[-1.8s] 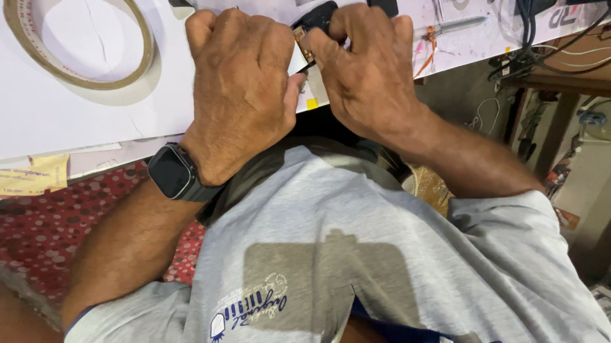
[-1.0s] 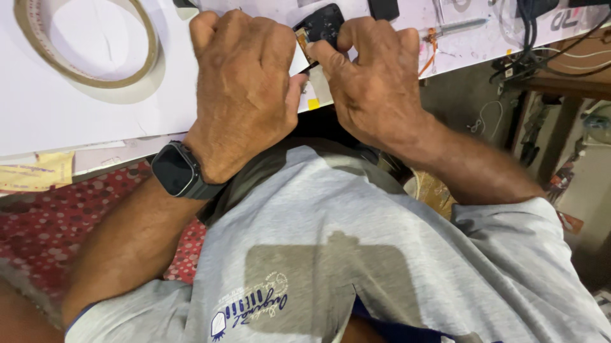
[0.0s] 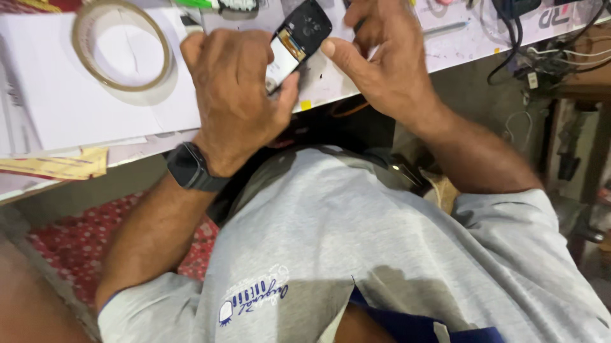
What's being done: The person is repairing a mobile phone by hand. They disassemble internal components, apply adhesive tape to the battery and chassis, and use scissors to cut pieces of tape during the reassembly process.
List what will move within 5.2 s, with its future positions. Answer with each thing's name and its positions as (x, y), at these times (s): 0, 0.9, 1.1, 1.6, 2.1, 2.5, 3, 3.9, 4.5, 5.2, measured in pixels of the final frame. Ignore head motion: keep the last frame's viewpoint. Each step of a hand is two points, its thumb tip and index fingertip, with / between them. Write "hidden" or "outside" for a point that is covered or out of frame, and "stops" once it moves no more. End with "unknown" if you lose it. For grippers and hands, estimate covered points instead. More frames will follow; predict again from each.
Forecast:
opened black phone with attached display: (293, 47) (285, 76) (283, 75) (282, 67) (281, 64) (282, 64) (281, 64) (280, 61) stops
left hand: (289, 77)/(270, 57) (260, 75)/(288, 77) (256, 73)/(288, 63) (262, 66)/(286, 26) (260, 63)/(283, 21) (261, 66)/(283, 21) (258, 56)/(290, 24) (249, 46)/(291, 26) (256, 50)/(287, 20) (250, 44)/(292, 29)
right hand: (331, 45)/(351, 6) (292, 67)/(278, 47) (295, 67)/(283, 39) (284, 59)/(277, 50) (278, 56)/(276, 57) (285, 57)/(281, 55) (281, 52)/(283, 58) (283, 51)/(286, 56) (275, 41)/(277, 47) (285, 40)/(283, 50)

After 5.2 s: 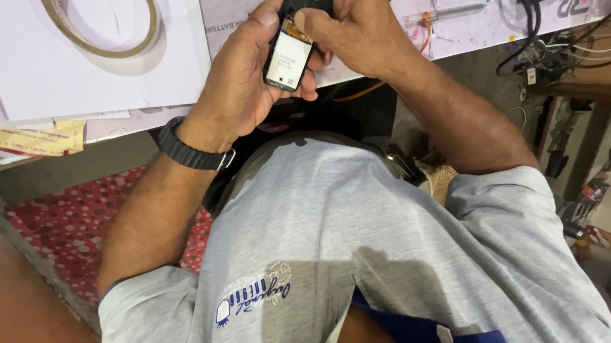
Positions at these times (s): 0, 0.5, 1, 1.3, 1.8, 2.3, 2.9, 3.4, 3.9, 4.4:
opened black phone with attached display: (296, 33) (295, 33) (295, 30) (300, 13) outside outside outside outside outside outside
left hand: (265, 16)/(311, 2) (263, 17)/outside (265, 16)/outside outside outside outside outside outside outside outside
right hand: (301, 15)/(299, 26) (299, 15)/(298, 25) (300, 11)/(295, 26) outside/(304, 8) outside outside outside outside outside outside

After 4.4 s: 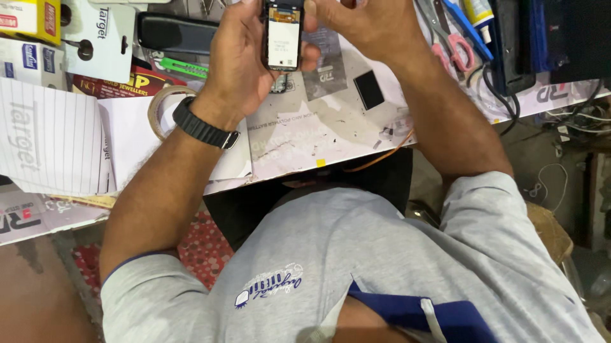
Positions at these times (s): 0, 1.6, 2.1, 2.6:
opened black phone with attached display: (284, 21) (287, 33) (290, 30) (277, 53)
left hand: outside/(300, 2) outside/(304, 4) outside/(311, 10) (272, 16)/(289, 31)

